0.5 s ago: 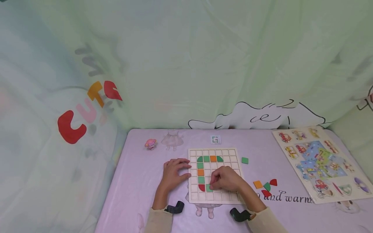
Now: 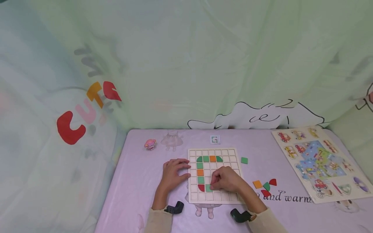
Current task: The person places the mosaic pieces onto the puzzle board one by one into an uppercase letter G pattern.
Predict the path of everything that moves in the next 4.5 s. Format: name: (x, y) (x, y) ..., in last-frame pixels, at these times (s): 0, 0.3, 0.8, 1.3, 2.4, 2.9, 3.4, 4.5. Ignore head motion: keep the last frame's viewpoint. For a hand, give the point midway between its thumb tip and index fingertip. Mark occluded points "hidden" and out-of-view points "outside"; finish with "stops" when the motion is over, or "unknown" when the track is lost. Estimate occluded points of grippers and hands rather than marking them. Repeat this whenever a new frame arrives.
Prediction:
orange square tile: (258, 184) (258, 184) (258, 184) (257, 185) (246, 178) (227, 185) (218, 187) (216, 188)
right hand: (220, 186) (225, 183) (254, 176) (265, 183) (253, 176) (235, 183) (226, 184) (225, 187)

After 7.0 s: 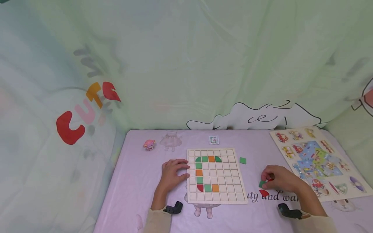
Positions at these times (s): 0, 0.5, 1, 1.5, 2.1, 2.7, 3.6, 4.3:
green quarter-circle tile: (262, 184) (250, 179) (232, 185) (224, 187) stops
right hand: (270, 183) (258, 176) (239, 182) (233, 185) (230, 185) (231, 186) (238, 177) (260, 170)

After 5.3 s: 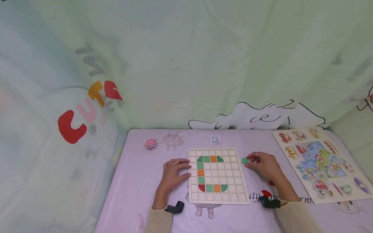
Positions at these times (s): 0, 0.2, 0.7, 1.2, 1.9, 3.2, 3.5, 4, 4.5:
light green square tile: (245, 161) (246, 161) (239, 167) (225, 178) stops
right hand: (254, 162) (255, 162) (247, 168) (233, 178) (232, 180) (276, 177) (280, 181) stops

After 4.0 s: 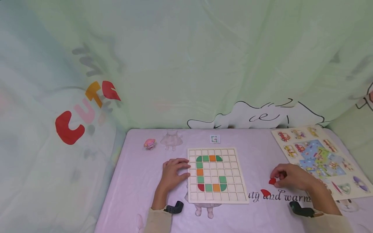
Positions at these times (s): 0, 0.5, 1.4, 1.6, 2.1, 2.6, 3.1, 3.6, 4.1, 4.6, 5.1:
red quarter-circle tile: (272, 181) (272, 181) (231, 172) (224, 170) (220, 172) stops
red quarter-circle tile: (266, 193) (266, 193) (266, 193) (266, 193) (266, 193) (266, 193) (266, 193) (265, 192) (259, 183) stops
right hand: (280, 181) (279, 180) (240, 171) (233, 170) (229, 172) (230, 172) (249, 172) (271, 186) (268, 182) (269, 184) (265, 183)

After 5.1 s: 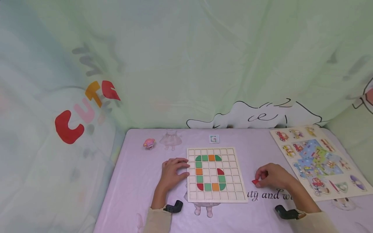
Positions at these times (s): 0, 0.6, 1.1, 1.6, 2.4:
red quarter-circle tile: (255, 182) (252, 178) (227, 173) (215, 171) (214, 172)
right hand: (264, 182) (259, 180) (235, 170) (224, 169) (222, 170)

